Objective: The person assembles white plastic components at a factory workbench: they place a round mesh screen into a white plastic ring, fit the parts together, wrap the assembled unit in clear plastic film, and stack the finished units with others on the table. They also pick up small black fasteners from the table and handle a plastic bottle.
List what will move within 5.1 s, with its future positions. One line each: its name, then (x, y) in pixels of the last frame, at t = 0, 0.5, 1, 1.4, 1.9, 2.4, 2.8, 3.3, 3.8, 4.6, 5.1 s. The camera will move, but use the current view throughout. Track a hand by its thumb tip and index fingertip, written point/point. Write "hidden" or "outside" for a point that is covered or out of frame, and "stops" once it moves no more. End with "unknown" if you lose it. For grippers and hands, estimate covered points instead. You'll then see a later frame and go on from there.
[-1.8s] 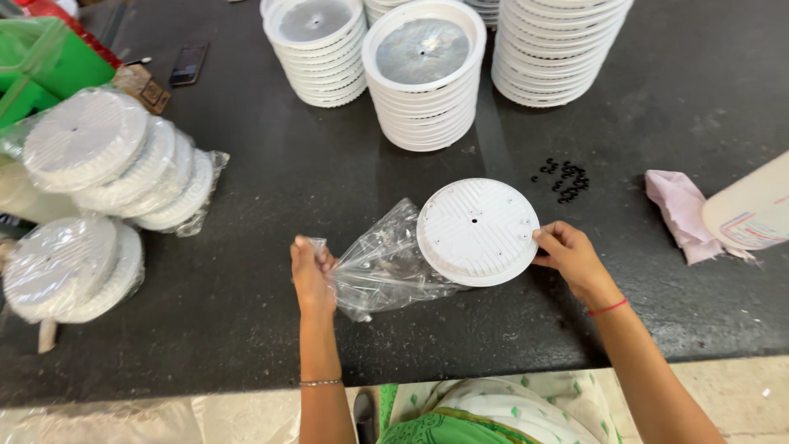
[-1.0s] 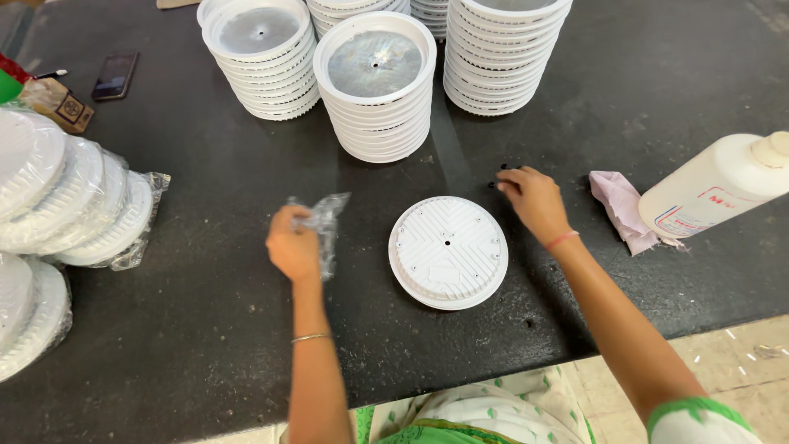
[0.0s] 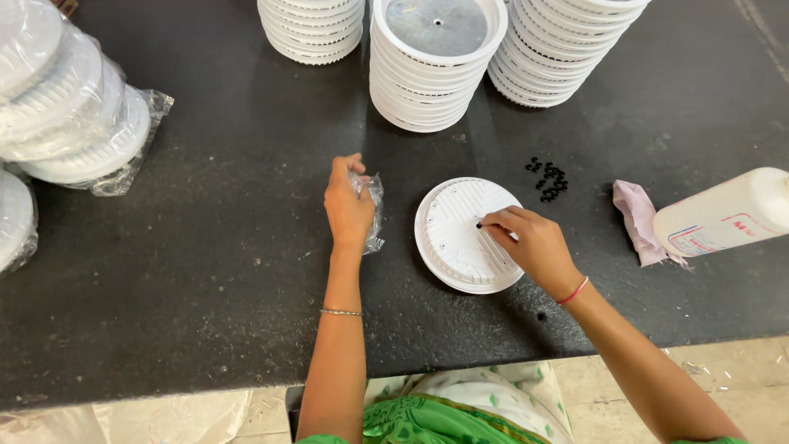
white round plastic housing with metal plate: (471, 233) (471, 233) (471, 233) (471, 233) (471, 233) (471, 233) (471, 233) (472, 233) (502, 248) (478, 172) (446, 148)
clear plastic bag: (370, 210) (372, 216) (372, 216) (374, 217) (375, 217) (376, 219) (377, 228) (382, 227) (397, 252) (355, 222) (349, 219)
small black grommet: (478, 226) (480, 224) (479, 225) (481, 225) (480, 224) (481, 225) (489, 230) (498, 237) (506, 242) (471, 174) (442, 149)
left hand: (362, 190)/(358, 167) (375, 174)/(365, 170) (375, 176)/(366, 172) (376, 176)/(368, 172) (376, 179)/(371, 174) (392, 186)/(380, 179) (404, 210)/(398, 195) (403, 206)/(407, 192) (406, 231)/(442, 223) (362, 177)/(359, 165) (352, 176)/(351, 164)
right hand: (490, 231)/(487, 223) (486, 233)/(485, 226) (486, 236)/(484, 226) (487, 234)/(484, 226) (487, 231)/(482, 219) (487, 227)/(481, 215) (479, 230)/(468, 172) (476, 225)/(461, 175) (569, 240)/(550, 237) (499, 251)/(487, 239) (476, 227)/(460, 213)

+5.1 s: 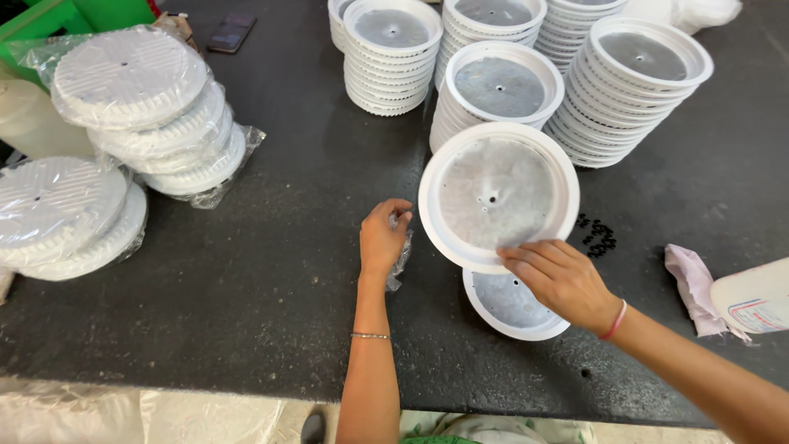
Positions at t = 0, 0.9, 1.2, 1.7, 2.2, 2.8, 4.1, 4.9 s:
white round plastic housing with metal plate: (498, 197) (503, 68) (509, 77) stops
white round plastic housing with metal plate: (517, 297) (517, 297) (517, 297) (596, 244) (514, 276) (518, 265) (492, 270) (493, 270)
clear plastic bag: (399, 253) (391, 247) (401, 246) (408, 253) (414, 286) (419, 289) stops
small black grommet: (493, 199) (499, 74) stops
left hand: (407, 214)/(407, 203) (399, 207)/(396, 199) (412, 205)/(408, 199) (423, 201)/(410, 210) (446, 210)/(455, 225) (447, 217)/(436, 220) (454, 226)/(446, 231) (454, 226)/(446, 230)
right hand: (522, 273)/(507, 258) (508, 141)/(507, 109) (488, 315)/(489, 278) (546, 300)/(542, 285) (537, 269)/(521, 262) (599, 226)/(600, 218) (502, 278)/(498, 270) (504, 281)/(499, 273)

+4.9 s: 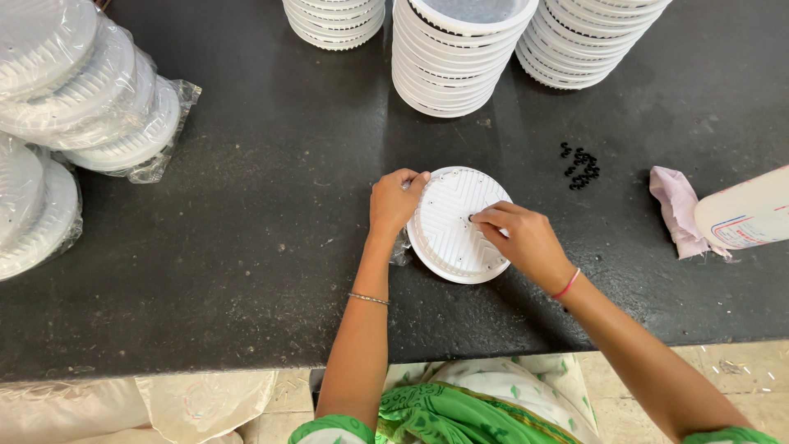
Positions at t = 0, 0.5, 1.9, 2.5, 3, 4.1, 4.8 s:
white round plastic housing with metal plate: (461, 224) (462, 224) (462, 225) (471, 229) (458, 184) outside outside
clear plastic bag: (399, 249) (400, 248) (400, 248) (392, 222) (374, 208) (370, 205) (460, 189)
small black grommet: (471, 218) (472, 218) hidden (464, 244) (457, 179) outside outside
left hand: (427, 174)/(420, 179) (427, 174)/(420, 179) (426, 174)/(420, 186) (417, 165)/(423, 168) (361, 144)/(369, 153) (358, 141)/(364, 149) (438, 166)/(442, 154)
right hand: (482, 227)/(476, 219) (479, 224)/(473, 214) (469, 220)/(452, 162) (523, 240)/(504, 225) (499, 247)/(477, 238) (471, 80)/(464, 36) (476, 196)/(463, 170)

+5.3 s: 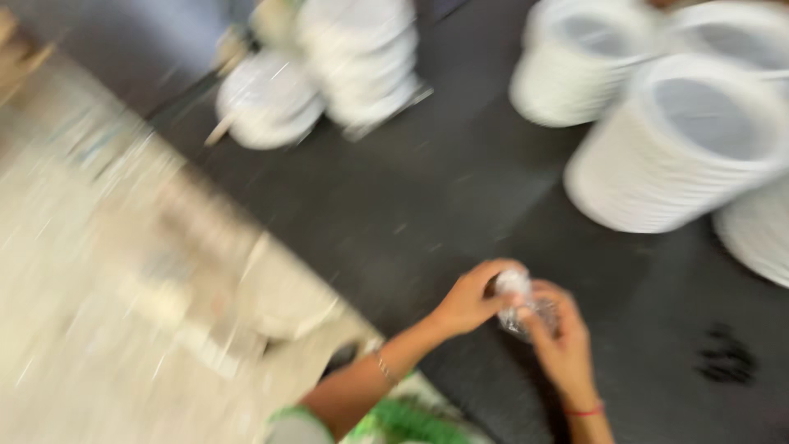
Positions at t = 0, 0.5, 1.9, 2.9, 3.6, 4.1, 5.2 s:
clear plastic bag: (521, 305) (157, 270) hidden hidden hidden hidden hidden
white woven sack: (286, 294) (286, 294) (286, 311) (256, 392) (258, 334) (292, 387) (276, 408)
left hand: (520, 297)/(522, 269) (160, 278)/(123, 271) (291, 376)/(288, 363) (334, 297)/(306, 296) (316, 250)/(300, 254) (322, 360)/(306, 351) (322, 349)/(312, 351)
right hand: (525, 310)/(530, 291) (483, 313)/(483, 300) (319, 339)/(338, 335) outside/(375, 442) (362, 375)/(352, 364) (362, 370)/(357, 362) (352, 388)/(352, 382)

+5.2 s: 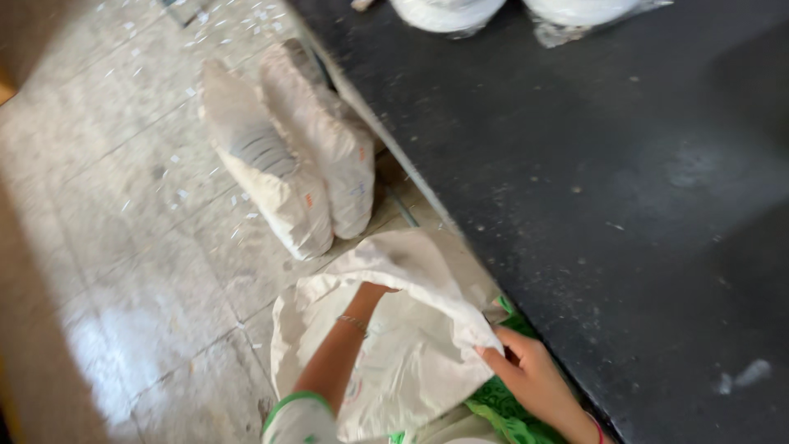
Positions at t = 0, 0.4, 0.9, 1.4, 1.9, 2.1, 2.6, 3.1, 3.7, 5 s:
white woven sack: (382, 333) (374, 340) (387, 275) (421, 285) (413, 246) (402, 230) (411, 238) (403, 218) (430, 258) (430, 258)
left hand: (427, 285)/(412, 281) (319, 292)/(291, 271) (316, 181)/(324, 180) (393, 234)/(386, 237) (361, 157)/(362, 143) (340, 126)/(340, 108) (362, 153)/(366, 132) (377, 213)/(362, 204) (409, 234)/(398, 221) outside
right hand: (481, 352)/(477, 343) (463, 335)/(458, 332) (486, 321)/(487, 303) (472, 343)/(460, 318) (469, 276)/(468, 274) (453, 262)/(466, 230) (456, 248)/(453, 254) (420, 308)/(419, 299) (482, 363)/(466, 345) (604, 270)/(599, 256)

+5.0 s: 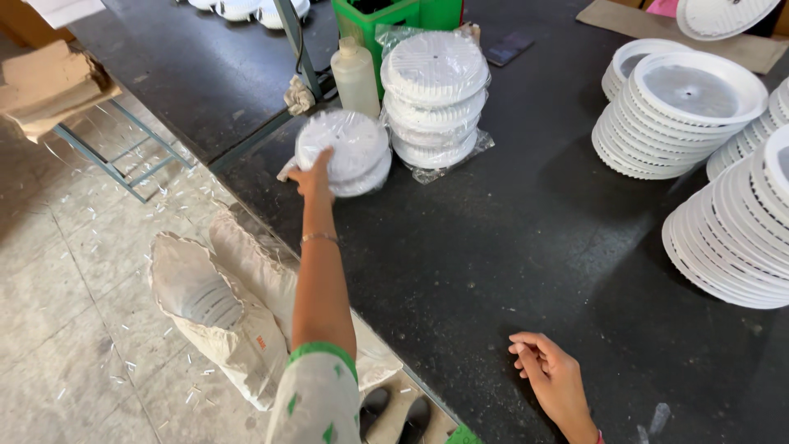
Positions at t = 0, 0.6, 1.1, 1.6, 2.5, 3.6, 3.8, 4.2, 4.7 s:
white round ribbed plastic housing: (339, 143) (395, 195) (567, 315) (573, 349) (576, 377) (601, 419) (606, 421) (615, 422) outside
white round ribbed plastic housing: hidden hidden (611, 348) (631, 381) (644, 429) hidden hidden hidden hidden
clear plastic bag: (340, 147) (398, 199) (572, 321) (580, 356) (594, 375) outside (625, 436) (592, 394) (582, 401)
left hand: (334, 134)/(290, 157) (391, 199)/(341, 188) (581, 367)/(554, 319) (614, 363)/(619, 348) (648, 386)/(645, 341) (730, 421)/(728, 403) (627, 340)/(611, 325) (567, 311)/(568, 311) (591, 429)/(611, 368)
right hand: (521, 351)/(514, 339) (525, 358)/(516, 347) (597, 354)/(647, 308) (625, 385)/(631, 362) (662, 396)/(664, 364) outside outside outside outside

